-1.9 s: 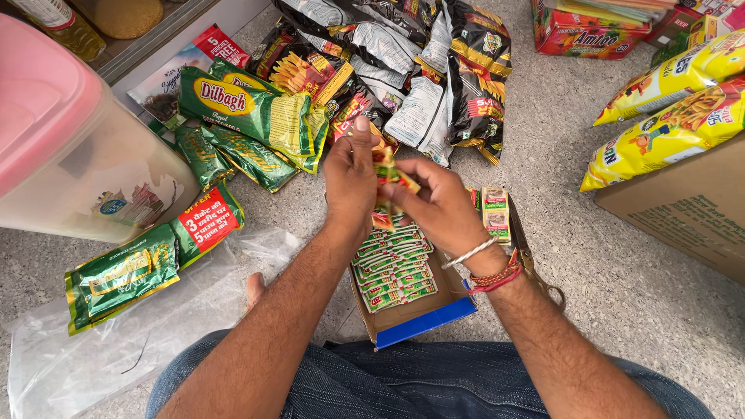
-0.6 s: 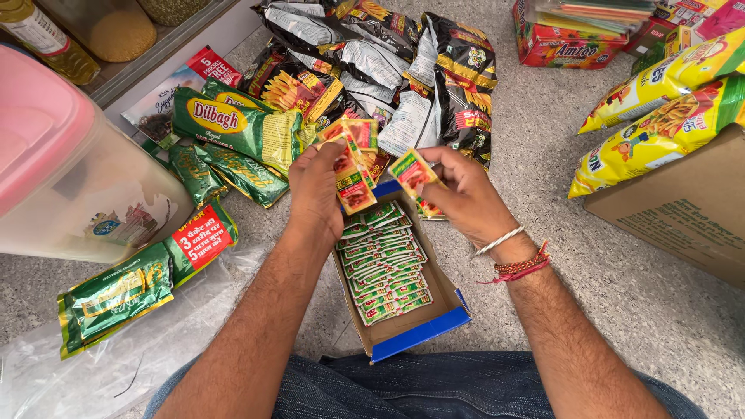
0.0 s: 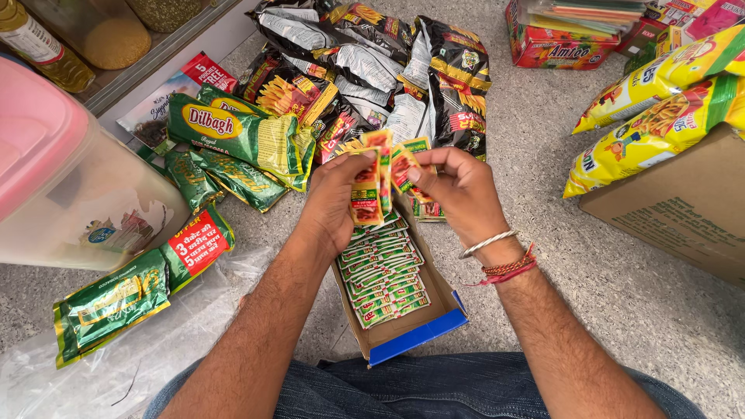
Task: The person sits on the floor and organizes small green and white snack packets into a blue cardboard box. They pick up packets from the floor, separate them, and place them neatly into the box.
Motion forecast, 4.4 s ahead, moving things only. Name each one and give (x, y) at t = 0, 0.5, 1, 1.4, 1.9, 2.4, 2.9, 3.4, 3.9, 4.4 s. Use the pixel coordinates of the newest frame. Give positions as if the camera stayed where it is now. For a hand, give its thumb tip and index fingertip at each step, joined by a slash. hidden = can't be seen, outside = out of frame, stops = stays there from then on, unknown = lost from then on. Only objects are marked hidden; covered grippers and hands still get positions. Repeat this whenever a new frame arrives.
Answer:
bunch of orange and yellow sachets: (377, 178) (382, 184) (376, 175) (385, 171) (370, 189) (388, 183) (385, 195) (366, 193) (367, 208) (358, 173)
short strip of red and green sachets: (428, 211) (428, 211) (428, 211) (428, 211) (428, 211) (428, 211) (428, 211) (434, 207) (426, 160) (412, 185)
left hand: (368, 153)/(376, 155) (380, 152)/(382, 157) (367, 148)/(346, 145) (394, 162)/(361, 122) (359, 146)/(367, 161) (371, 155)/(352, 148) (379, 162)/(383, 168) (352, 150)/(352, 155) (369, 145)/(377, 163) (389, 153)/(384, 160)
right hand: (412, 173)/(411, 162) (419, 168)/(424, 158) (415, 177)/(413, 174) (412, 186)/(402, 182) (396, 197)/(384, 177) (392, 200)/(394, 161) (382, 208)/(389, 148) (444, 221)/(443, 202) (424, 188)/(437, 159) (416, 194)/(406, 172)

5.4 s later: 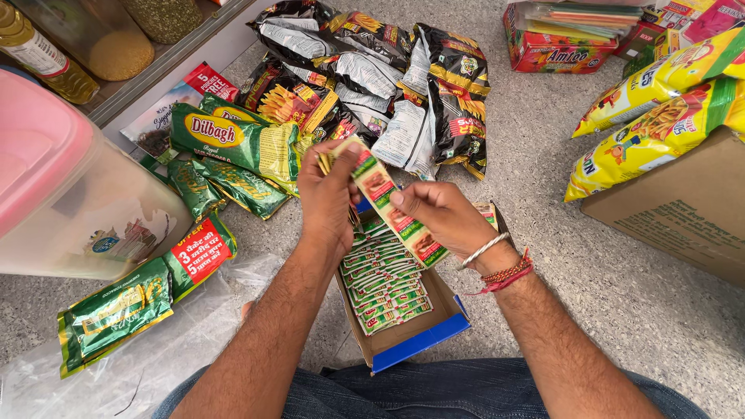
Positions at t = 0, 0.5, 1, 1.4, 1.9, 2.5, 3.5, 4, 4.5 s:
bunch of orange and yellow sachets: (335, 180) (336, 164) (310, 161) (302, 163) (338, 167) (331, 165) (258, 159) (367, 183) (378, 197)
short strip of red and green sachets: (389, 204) (383, 213) (368, 217) (367, 218) (425, 204) (387, 203) (413, 215) (399, 199) hidden
left hand: (356, 147)/(347, 145) (372, 148)/(361, 132) (331, 144)/(331, 128) (323, 145)/(321, 131) (346, 140)/(344, 140) (369, 149)/(353, 135) (257, 135)/(259, 125) (396, 165)/(384, 154) (397, 163)/(376, 157)
right hand: (396, 195)/(391, 208) (382, 206)/(373, 221) (373, 202)/(363, 219) (372, 201)/(361, 216) (433, 157)/(420, 172) (391, 196)/(378, 213) (422, 173)/(395, 196) (416, 175)/(403, 171) (398, 196)/(398, 181)

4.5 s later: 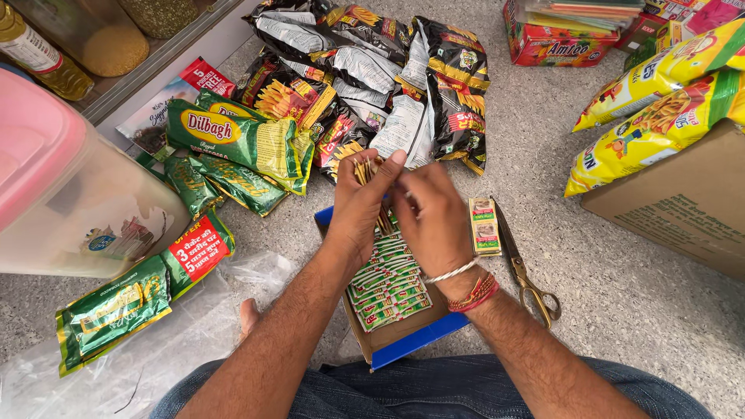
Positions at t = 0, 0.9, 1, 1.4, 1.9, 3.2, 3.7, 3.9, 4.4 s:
bunch of orange and yellow sachets: (375, 192) (416, 186) (409, 184) (393, 198) (377, 210) stops
left hand: (394, 158)/(373, 152) (381, 185)/(378, 200) (379, 213)/(372, 218) (367, 239)/(368, 235) (362, 260)/(365, 241) (353, 214)/(355, 210) (355, 214)/(355, 209) (354, 217)/(354, 210) (352, 219)/(351, 216)
right hand: (395, 191)/(395, 176) (418, 185)/(418, 178) (419, 189)/(423, 180) (405, 202)/(404, 190) (394, 212)/(391, 199) (385, 219)/(377, 206) (387, 215)/(381, 205) (385, 215)/(384, 204) (389, 220)/(384, 210)

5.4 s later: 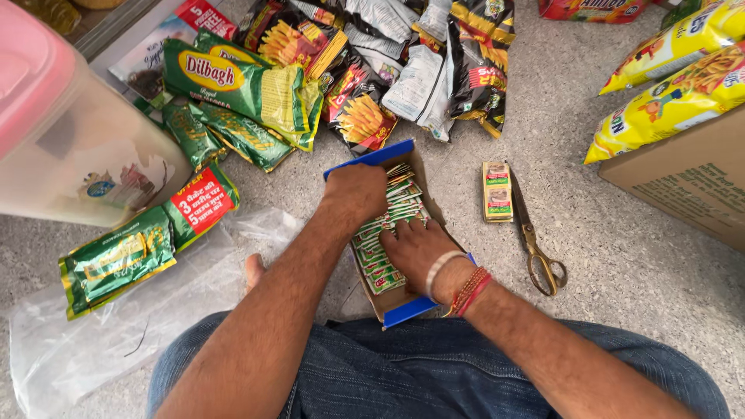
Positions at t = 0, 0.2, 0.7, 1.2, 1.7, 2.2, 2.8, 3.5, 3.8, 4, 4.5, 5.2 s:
bunch of orange and yellow sachets: (398, 177) (398, 178) (403, 181) (420, 223) (411, 225) (419, 219) (421, 211) stops
long strip of cream and green sachets: (497, 191) (497, 191) (497, 191) (497, 191) (497, 191) (497, 191) (491, 176) (482, 156) (480, 115) (461, 99) (460, 108) (540, 80)
blue cardboard box: (396, 235) (396, 235) (396, 235) (397, 246) (405, 249) (406, 243) (425, 246) stops
row of green and white packets: (385, 239) (385, 239) (384, 236) (385, 270) (404, 270) (392, 268) (408, 266) (416, 267) stops
left hand: (376, 203)/(372, 194) (376, 202)/(372, 193) (373, 200)/(370, 193) (381, 235)/(376, 241) (383, 221)/(393, 228) (387, 224)/(400, 214) (400, 206)/(396, 201) (408, 203)/(397, 206) (422, 165)/(412, 171) (424, 111)/(433, 122) (392, 85)/(406, 91) (449, 145)/(449, 138)
right hand: (413, 283)/(390, 238) (411, 275)/(387, 240) (411, 271)/(387, 246) (403, 300)/(404, 285) (407, 246)/(409, 229) (411, 292)/(393, 271) (454, 183)/(452, 177) (473, 160)/(496, 133) (476, 113)/(487, 79) (466, 116)/(477, 72) (474, 153)/(486, 85) (585, 45)/(575, 47)

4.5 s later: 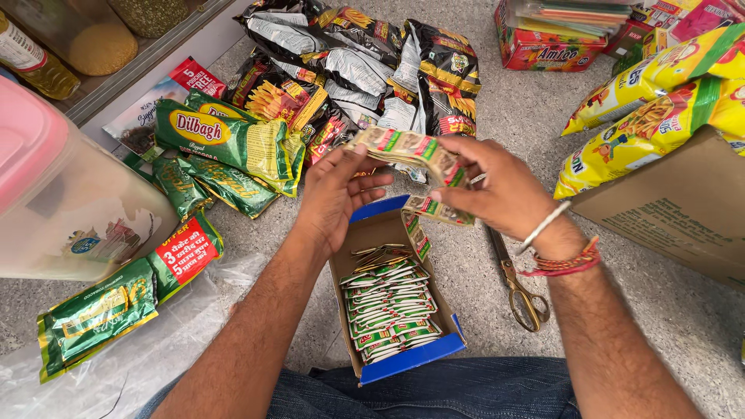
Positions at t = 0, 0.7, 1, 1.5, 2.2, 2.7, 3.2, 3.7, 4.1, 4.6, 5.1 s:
long strip of cream and green sachets: (421, 161) (487, 135) (510, 129) (516, 115) (470, 155) (470, 151) (419, 177) (420, 166) (404, 189) (392, 197) (390, 200)
left hand: (359, 145)/(374, 147) (413, 193)/(414, 186) (426, 189)/(423, 210) (397, 163)/(408, 183) (330, 134)/(346, 149) (423, 187)/(419, 180) (314, 122)/(346, 119) (296, 123)/(303, 112) (363, 143)/(398, 131) (370, 147)/(399, 138) (344, 143)/(375, 142)
right hand: (435, 200)/(441, 141) (516, 109)/(512, 109) (554, 99)/(544, 104) (579, 98)/(572, 100) (629, 99)/(623, 101) (514, 101)/(530, 74) (444, 217)/(433, 174) (521, 202)/(529, 162) (395, 183)/(403, 166) (388, 198)/(393, 201) (392, 196)/(390, 214)

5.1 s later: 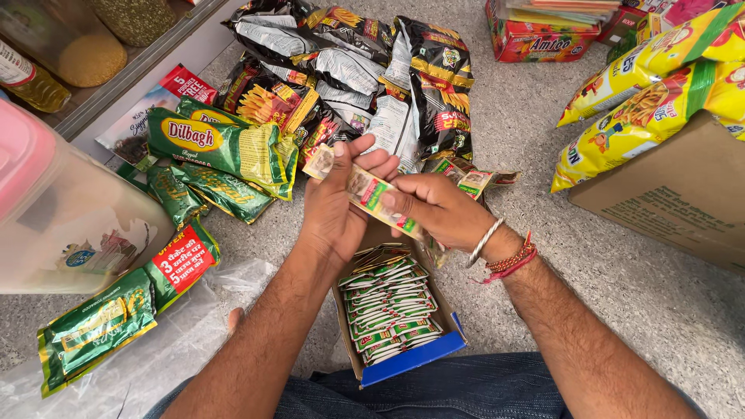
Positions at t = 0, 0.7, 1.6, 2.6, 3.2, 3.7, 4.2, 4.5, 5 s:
long strip of cream and green sachets: (384, 203) (375, 202) (383, 184) (375, 205) (434, 225) (433, 212) (400, 201) (418, 188) (416, 236)
left hand: (336, 146)/(367, 143) (321, 151)/(345, 146) (341, 147)/(341, 136) (342, 144)/(362, 144) (293, 153)/(313, 147) (420, 184)/(410, 186) (322, 141)/(325, 148) (383, 158)/(384, 170) (367, 153)/(365, 149)
right hand: (386, 198)/(386, 216) (372, 203)/(378, 213) (385, 189)/(388, 201) (374, 199)/(367, 216) (369, 202)/(368, 222) (428, 148)/(412, 163) (385, 189)/(388, 196) (405, 165)/(408, 181) (382, 200)/(399, 218)

